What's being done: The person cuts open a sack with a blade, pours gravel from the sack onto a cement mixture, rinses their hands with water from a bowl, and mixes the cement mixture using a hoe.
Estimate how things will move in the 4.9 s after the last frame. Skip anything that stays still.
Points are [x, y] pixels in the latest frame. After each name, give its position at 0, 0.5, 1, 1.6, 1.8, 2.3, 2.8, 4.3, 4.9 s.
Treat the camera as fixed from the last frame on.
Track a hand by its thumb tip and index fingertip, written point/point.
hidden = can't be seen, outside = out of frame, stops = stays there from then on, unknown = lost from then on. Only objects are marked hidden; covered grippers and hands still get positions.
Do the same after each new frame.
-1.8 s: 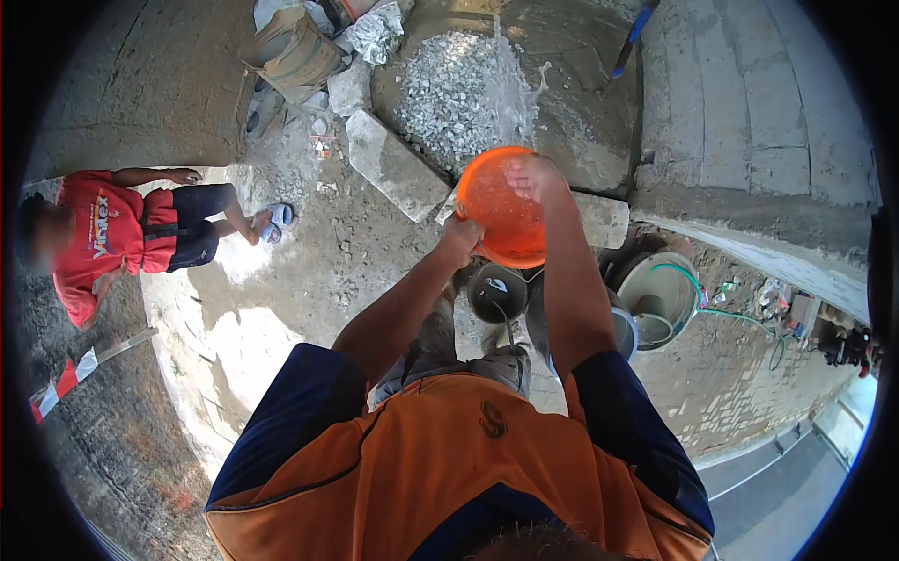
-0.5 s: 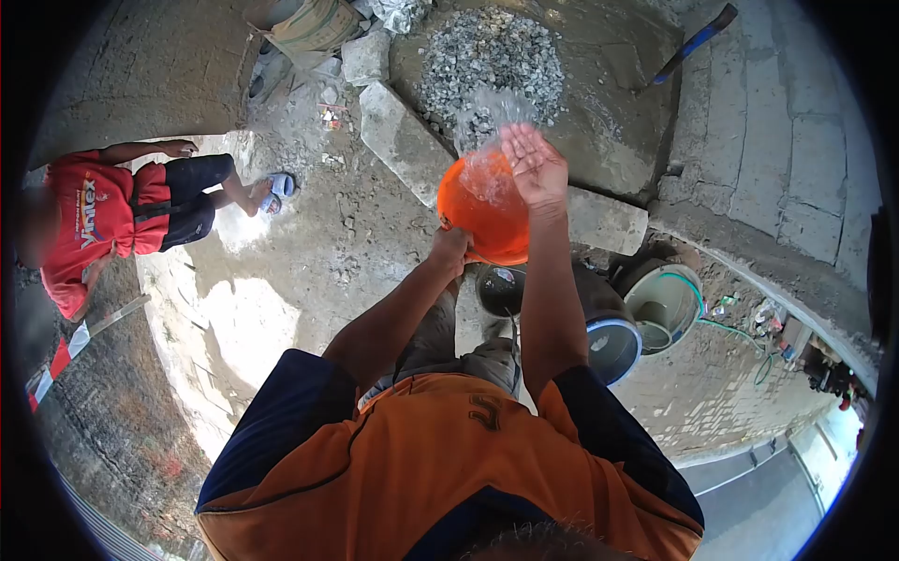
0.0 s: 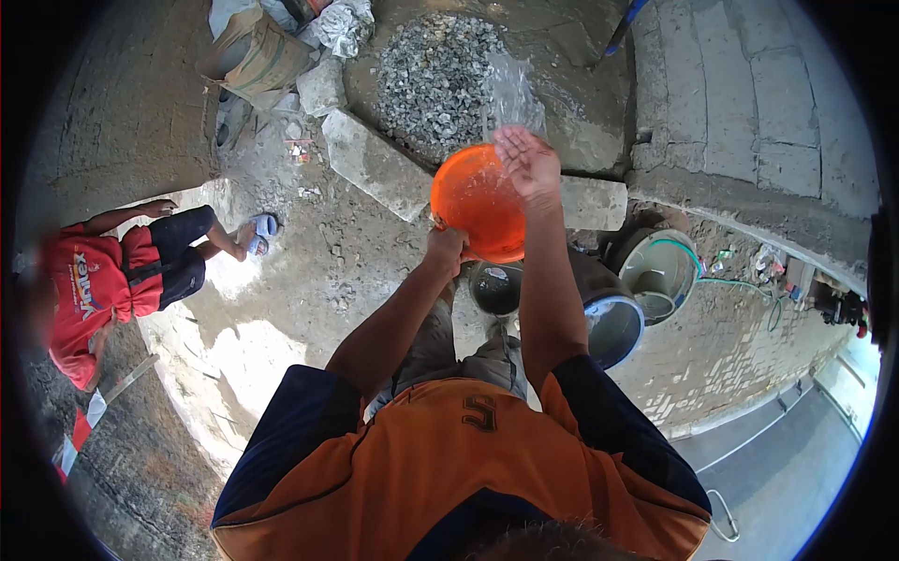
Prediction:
orange plastic bucket: [485, 203] [482, 210] [481, 212] [483, 212] [462, 216] [471, 215] [477, 207] [493, 215] [558, 54]
left hand: [468, 235]/[464, 222] [468, 242]/[466, 230] [460, 246]/[458, 232] [460, 251]/[458, 240] [445, 252]/[443, 244] [452, 249]/[450, 234] [460, 241]/[461, 228] [454, 244]/[458, 233] [512, 56]/[525, 64]
right hand: [523, 138]/[513, 132] [511, 147]/[501, 148] [510, 145]/[501, 142] [484, 197]/[482, 198] [470, 163]/[461, 159] [512, 146]/[506, 140] [522, 144]/[512, 140] [563, 226]/[581, 219] [570, 36]/[574, 7]

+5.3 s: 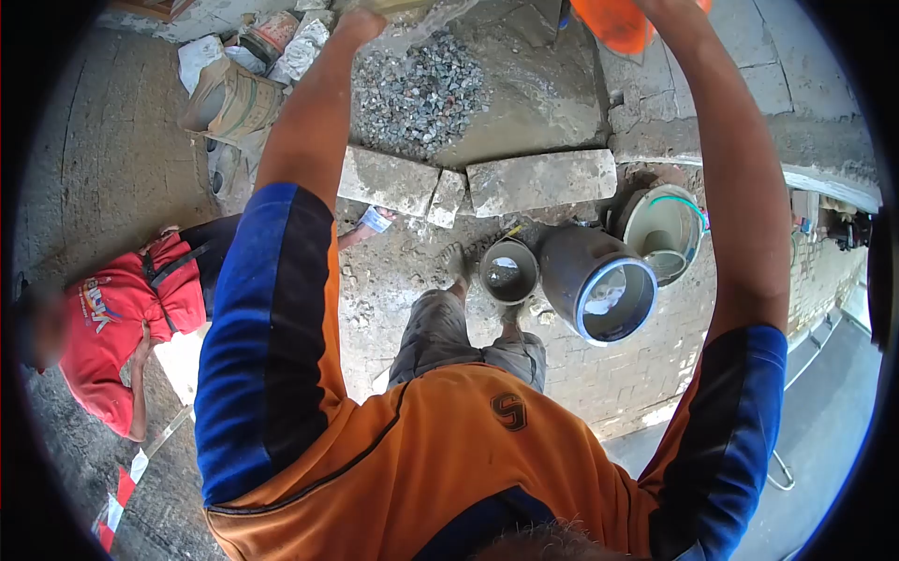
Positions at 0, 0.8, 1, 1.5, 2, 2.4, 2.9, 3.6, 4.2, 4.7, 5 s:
orange plastic bucket: [570, 150] [630, 308] [619, 303] [613, 292] stops
blue-handled hoe: [565, 14] [565, 14] [565, 14] [565, 14] [565, 14] [565, 14] [565, 14] outside outside outside outside

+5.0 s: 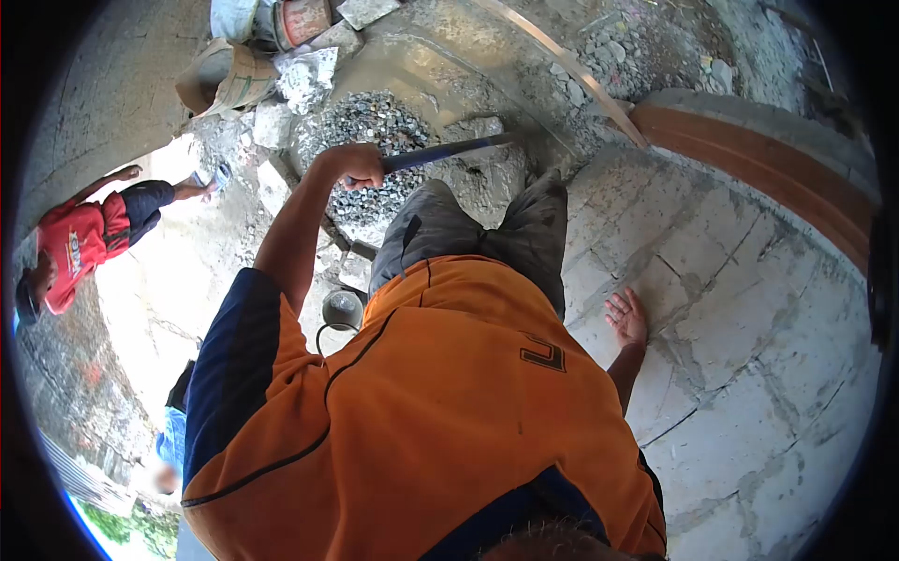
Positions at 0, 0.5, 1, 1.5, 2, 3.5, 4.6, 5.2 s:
blue-handled hoe: [447, 150] [405, 109] [426, 134] [433, 180] [449, 176] [437, 195] [351, 172] [376, 162]
left hand: [377, 185]/[368, 185] [391, 170]/[384, 173] [448, 194]/[448, 201] [486, 237]/[484, 241] [515, 240]/[512, 245] [554, 192]/[554, 192] [446, 168]/[444, 169] [496, 166]/[493, 167]
right hand: [634, 294]/[626, 287] [606, 204]/[603, 209] [509, 76]/[509, 75] [436, 113]/[440, 101] [430, 154]/[431, 153] [433, 196]/[432, 195] [332, 189]/[332, 186] [375, 182]/[372, 178]

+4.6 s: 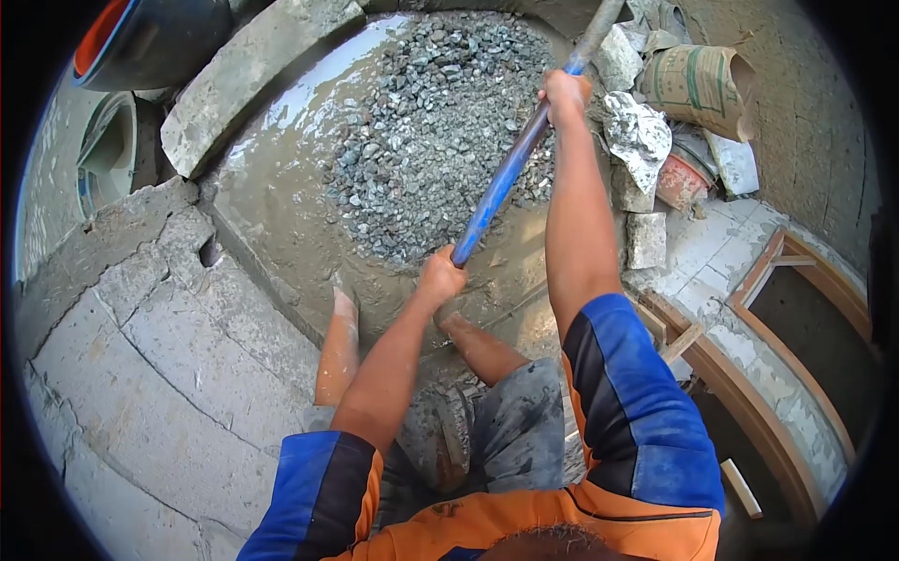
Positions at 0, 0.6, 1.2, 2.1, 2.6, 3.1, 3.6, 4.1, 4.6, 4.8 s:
blue-handled hoe: [539, 123] [546, 187] [561, 120] [505, 236] [586, 151] [526, 191] [532, 115] [476, 111] [483, 225] [488, 127]
left hand: [460, 277]/[455, 268] [448, 363]/[444, 354] [479, 254]/[474, 246] [433, 419]/[427, 413] [513, 277]/[511, 270] [465, 375]/[457, 370] [395, 246]/[393, 234] [361, 296]/[354, 287] [422, 435]/[412, 428] [393, 327]/[385, 315]
right hand: [548, 82]/[551, 85] [533, 177]/[542, 176] [564, 89]/[564, 93] [502, 239]/[508, 237] [591, 120]/[590, 123] [521, 179]/[524, 180] [544, 85]/[546, 89] [483, 75]/[480, 80] [461, 224]/[473, 219] [474, 109]/[481, 111]

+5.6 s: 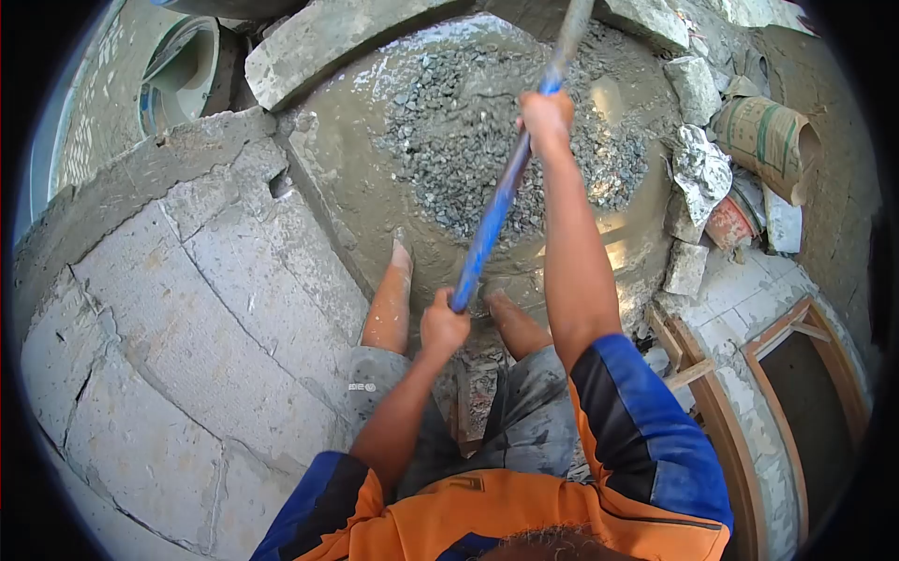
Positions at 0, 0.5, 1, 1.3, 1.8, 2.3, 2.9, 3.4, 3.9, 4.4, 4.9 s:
blue-handled hoe: [530, 133] [504, 290] [610, 143] [586, 203] [603, 147] [551, 172] [598, 114] [553, 68] [517, 155] [530, 134] [476, 275]
left hand: [461, 321]/[453, 305] [396, 501]/[387, 482] [498, 263]/[496, 250] [481, 362]/[476, 351] [494, 269]/[492, 262] [482, 328]/[478, 321] [465, 203]/[464, 194] [381, 165]/[372, 148] [433, 328]/[423, 311] [493, 286]/[483, 279] [428, 470]/[420, 460]
right hand: [524, 107]/[527, 112] [491, 280]/[500, 281] [618, 117]/[619, 122] [582, 196]/[585, 199] [601, 128]/[608, 129] [543, 166]/[550, 166] [618, 86]/[617, 90] [585, 41]/[587, 42] [499, 139]/[508, 139] [524, 113]/[528, 112] [471, 254]/[480, 249]

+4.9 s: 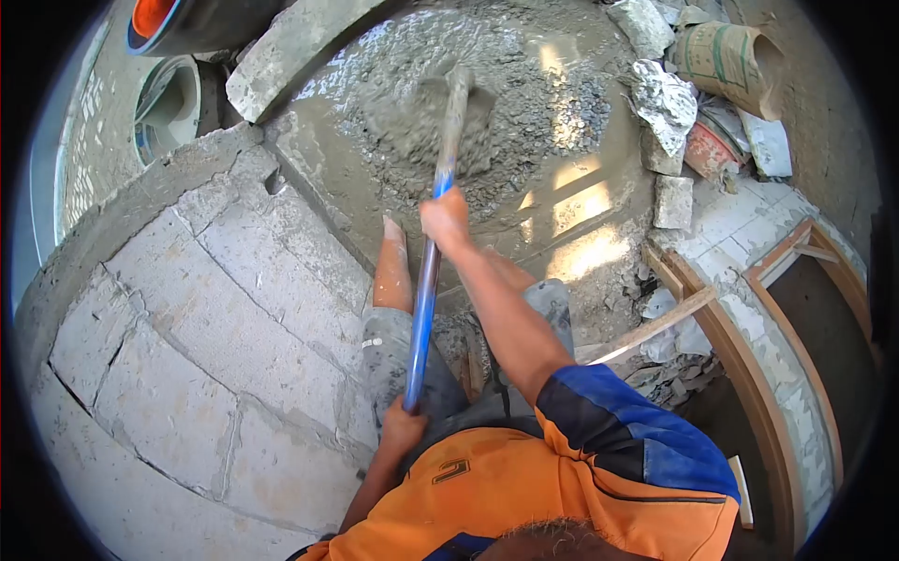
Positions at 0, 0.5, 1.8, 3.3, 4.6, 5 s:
blue-handled hoe: [438, 217] [535, 92] [544, 136] [534, 187] [577, 175] [500, 254]
left hand: [424, 409]/[416, 400] [479, 230]/[473, 224] [488, 287]/[481, 287] [450, 372]/[445, 368] [476, 265]/[471, 265] [382, 426]/[376, 428]
right hand: [432, 201]/[441, 197] [536, 60]/[535, 64] [545, 109]/[546, 115] [532, 175]/[539, 174] [584, 157]/[586, 162] [490, 242]/[499, 242]

